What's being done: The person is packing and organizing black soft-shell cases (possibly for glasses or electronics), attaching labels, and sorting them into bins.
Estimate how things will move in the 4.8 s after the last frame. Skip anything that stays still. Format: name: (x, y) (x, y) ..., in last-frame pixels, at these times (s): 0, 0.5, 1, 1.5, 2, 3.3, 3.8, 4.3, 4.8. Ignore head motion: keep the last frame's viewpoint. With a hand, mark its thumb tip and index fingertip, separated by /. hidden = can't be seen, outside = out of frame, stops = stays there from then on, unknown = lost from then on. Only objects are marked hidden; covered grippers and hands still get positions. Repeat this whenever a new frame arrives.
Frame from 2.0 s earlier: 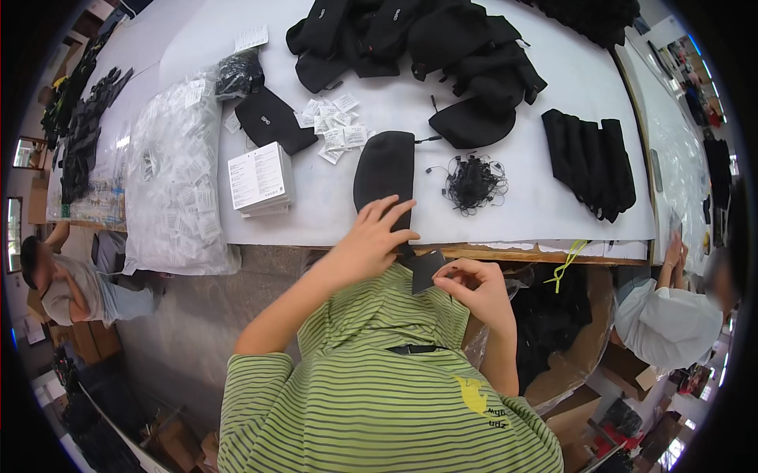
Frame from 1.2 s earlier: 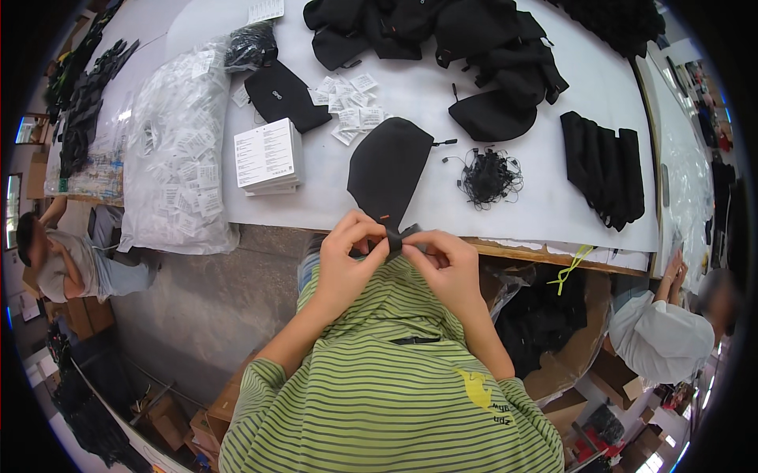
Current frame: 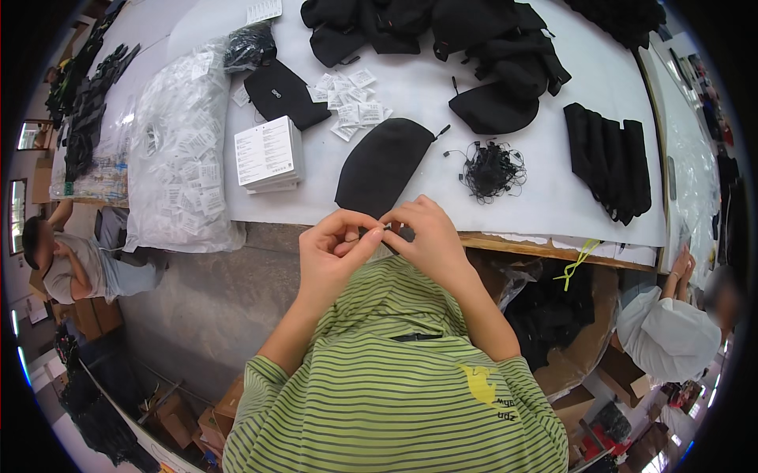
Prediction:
black zippered pouch: (383, 167) (382, 164) (381, 165) (386, 166) (392, 163) (336, 239) (337, 277) (336, 281) (263, 313)
folded black and white hang tag: (402, 238) (408, 247) (407, 246) (416, 248) (438, 256) (414, 255) (400, 250) (391, 257) (293, 233)
folded black and white hang tag: (264, 150) (264, 150) (264, 150) (264, 150) (264, 150) (264, 150) (264, 153) (295, 110) (383, 235)
left hand: (377, 232)/(374, 227) (382, 231)/(380, 227) (386, 235)/(383, 230) (399, 236)/(396, 231) (413, 247)/(412, 239) (327, 269)/(324, 255) (329, 302)/(319, 291) (324, 309)/(319, 292) (238, 329)/(235, 311)
right hand: (381, 235)/(385, 227) (401, 222)/(397, 220) (398, 227)/(398, 224) (409, 231)/(412, 229) (421, 191)/(420, 175) (340, 214)/(326, 205) (274, 146)/(271, 122) (320, 109)/(316, 93) (424, 253)/(392, 239)

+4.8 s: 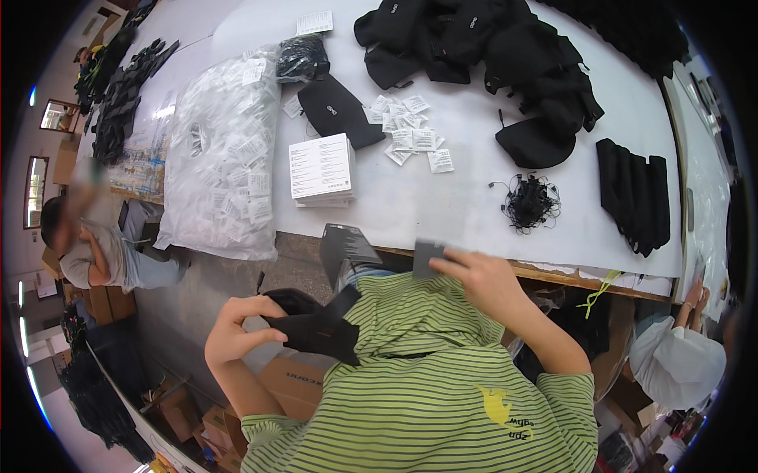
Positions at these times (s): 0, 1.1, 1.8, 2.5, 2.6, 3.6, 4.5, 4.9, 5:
black zippered pouch: (310, 325) (313, 338) (377, 338) (410, 231) (415, 236) (409, 271) (438, 286) (444, 279) (452, 279)
folded black and white hang tag: (347, 251) (388, 308) (445, 297) (497, 279) (504, 279) (570, 247) (549, 217) (519, 225) (476, 248)
folded black and white hang tag: (430, 258) (437, 227) (404, 161) (329, 168) stops
left hand: (284, 339)/(282, 322) (286, 351)/(286, 334) (349, 343)/(354, 323) (376, 259)/(377, 240) (384, 258)/(386, 238) (383, 281)/(384, 266) (418, 295)/(420, 279) (422, 293)/(426, 278) (433, 293)/(438, 278)
right hand: (465, 277)/(438, 263) (468, 239)/(446, 229) (422, 157)/(419, 133) (502, 282)/(485, 269) (505, 280)/(490, 264) (571, 241)/(563, 239) (551, 213)/(539, 225) (530, 221)/(527, 238) (494, 250)/(496, 255)

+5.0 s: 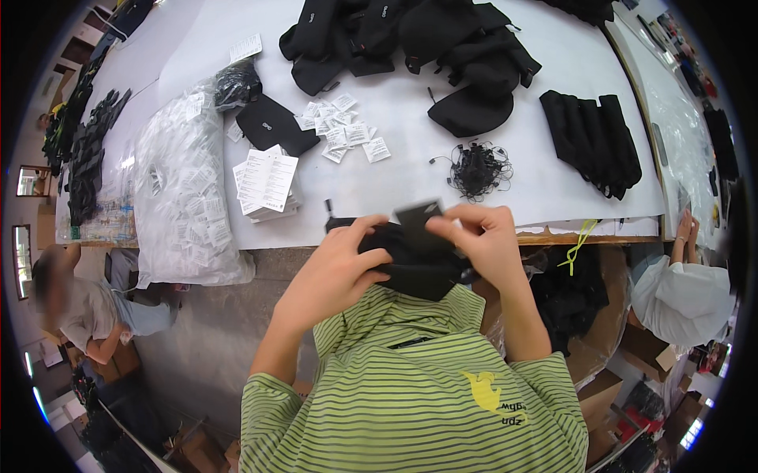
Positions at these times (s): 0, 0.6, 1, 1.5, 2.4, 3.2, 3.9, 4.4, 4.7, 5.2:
black zippered pouch: (403, 260) (406, 268) (416, 237) (381, 194) (396, 232) (380, 197) (436, 229) (655, 127) (634, 140) (634, 138)
left hand: (387, 278)/(388, 262) (385, 157)/(380, 144) (409, 180)/(408, 168) (384, 191)/(387, 171) (404, 201)/(414, 197) (360, 190)/(385, 186) (361, 230)/(364, 215) (230, 196)/(204, 183) (256, 204)/(234, 195) (263, 183)/(231, 172)
right hand: (439, 222)/(445, 228) (435, 297)/(446, 278) (451, 268)/(454, 256) (460, 218)/(457, 216) (444, 222)/(453, 215) (434, 252)/(407, 222) (470, 214)/(472, 205) (653, 158)/(658, 150) (628, 157)/(629, 143) (506, 198)/(510, 194)

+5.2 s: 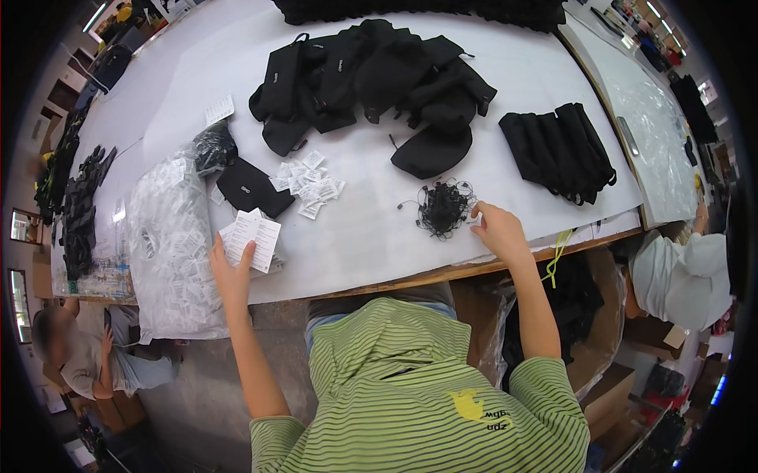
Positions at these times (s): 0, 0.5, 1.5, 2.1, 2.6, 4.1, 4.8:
black zippered pouch: (388, 73) (388, 73) (388, 73) (388, 73) (388, 73) (357, 224) (353, 229)
folded black and white hang tag: (252, 240) (244, 243) (360, 276) (371, 296) (390, 256) (365, 296) (363, 292)
thin black tag string: (469, 214) (495, 173) (389, 247) (389, 267) (404, 222) (372, 279) (365, 284)
left hand: (247, 244)/(217, 235) (234, 249)/(226, 247) (376, 269)/(373, 256) (383, 269)/(386, 268) (395, 197)/(393, 197) (360, 276)/(365, 266) (356, 286)/(353, 274)
right hand: (475, 228)/(478, 223) (513, 153)/(514, 156) (394, 254)/(398, 248) (394, 275)/(390, 263) (407, 249)/(401, 248) (376, 278)/(375, 278) (368, 288)/(363, 281)

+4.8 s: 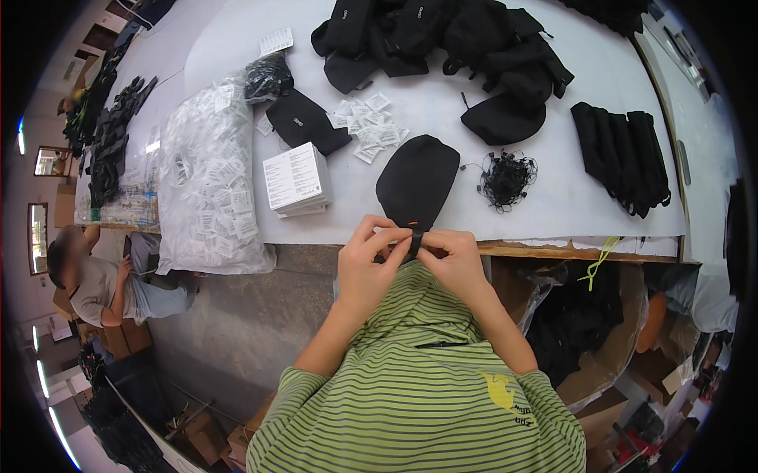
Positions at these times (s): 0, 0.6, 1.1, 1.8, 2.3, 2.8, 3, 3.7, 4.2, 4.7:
black zippered pouch: (417, 181) (413, 191) (417, 190) (413, 187) (426, 200) (442, 227) (439, 231) (430, 232) (440, 228) (400, 228)
folded black and white hang tag: (421, 250) (422, 246) (428, 250) hidden hidden hidden hidden hidden (469, 269) (526, 243)
thin black tag string: (417, 242) (417, 234) (433, 239) (437, 242) hidden hidden hidden hidden hidden (483, 232)
left hand: (408, 243)/(406, 229) (385, 233)/(385, 235) (412, 244)/(411, 238) (430, 251)/(426, 246) (466, 299)/(462, 295) (423, 245)/(436, 230) (417, 249)/(429, 236) (414, 250)/(421, 236) (415, 249)/(406, 234) (382, 241)/(376, 230)
right hand: (419, 247)/(414, 239) (444, 231)/(449, 224) (447, 227)/(442, 228) (438, 242)/(443, 234) (456, 217)/(446, 210) (465, 233)/(461, 221) (466, 234)/(463, 224) (457, 242)/(452, 232) (466, 259)/(471, 219) (519, 256)/(521, 243)

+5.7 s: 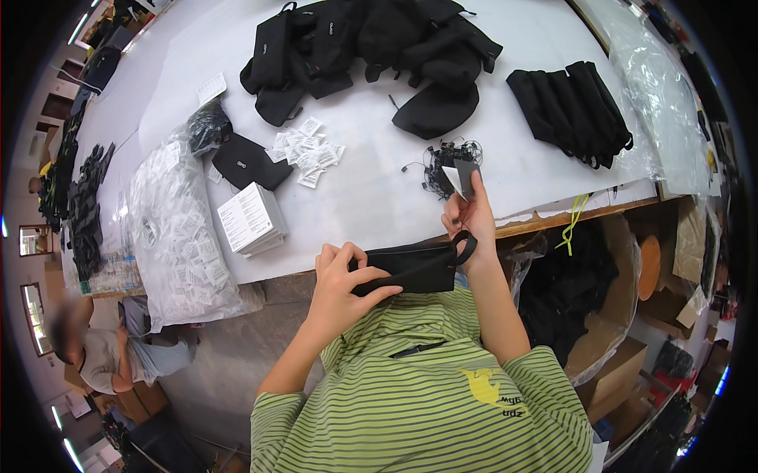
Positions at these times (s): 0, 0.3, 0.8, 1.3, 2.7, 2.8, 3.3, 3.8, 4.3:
black zippered pouch: (405, 268) (406, 269) (402, 269) (399, 261) (358, 213) (363, 215) (378, 215) (369, 214) (357, 216)
left hand: (395, 292)/(384, 278) (394, 292)/(382, 279) (398, 284)/(389, 269) (322, 171)/(314, 154) (351, 225)/(372, 204) (351, 226)/(371, 207) (376, 229)/(390, 210) (365, 233)/(381, 213) (360, 226)/(369, 209)
right hand: (477, 170)/(457, 189) (470, 167)/(458, 189) (418, 276)/(433, 266) (434, 280)/(444, 263) (415, 239)/(415, 219) (422, 234)/(423, 224) (413, 220)/(420, 218) (424, 237)/(430, 223) (434, 208)/(425, 218)

